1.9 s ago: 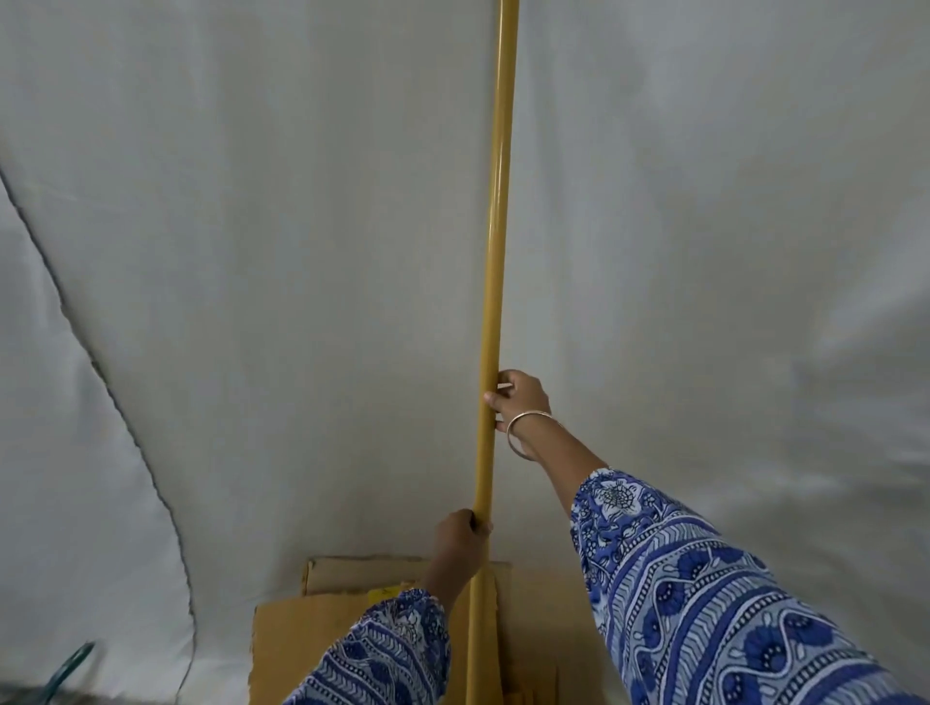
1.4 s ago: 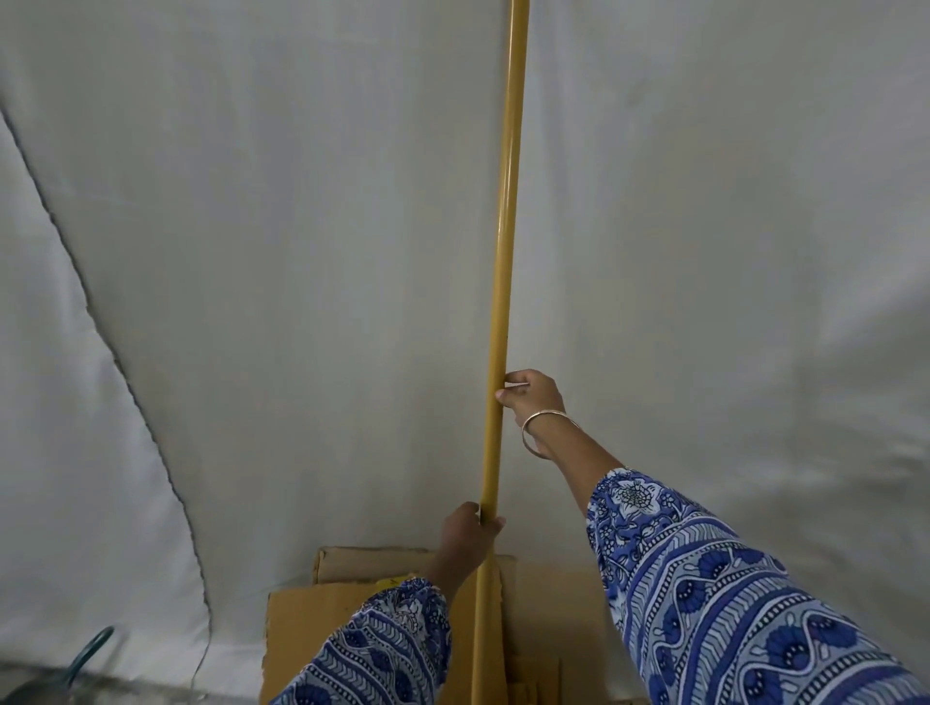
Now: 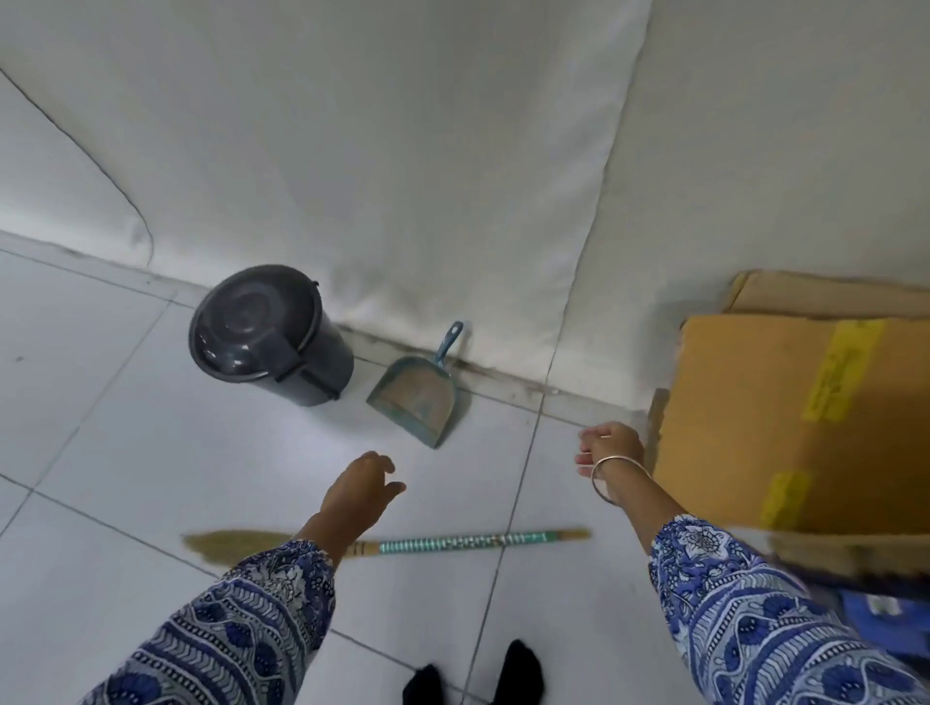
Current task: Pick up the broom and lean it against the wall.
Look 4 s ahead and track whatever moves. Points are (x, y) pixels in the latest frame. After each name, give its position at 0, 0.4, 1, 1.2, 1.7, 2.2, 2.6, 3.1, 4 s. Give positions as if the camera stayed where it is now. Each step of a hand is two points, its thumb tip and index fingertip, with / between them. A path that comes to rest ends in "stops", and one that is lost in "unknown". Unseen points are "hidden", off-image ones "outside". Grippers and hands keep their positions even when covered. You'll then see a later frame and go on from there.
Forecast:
straw broom with green striped handle: (385, 547) (395, 539) (418, 533) (431, 509) outside hidden hidden outside outside
left hand: (403, 485)/(392, 471) (420, 542)/(416, 529) (415, 534)/(417, 526) (429, 518)/(427, 505) (774, 629)/(755, 584) unknown
right hand: (575, 446)/(576, 445) (507, 528)/(509, 532) (503, 503)/(510, 504) (522, 456)/(530, 457) outside unknown

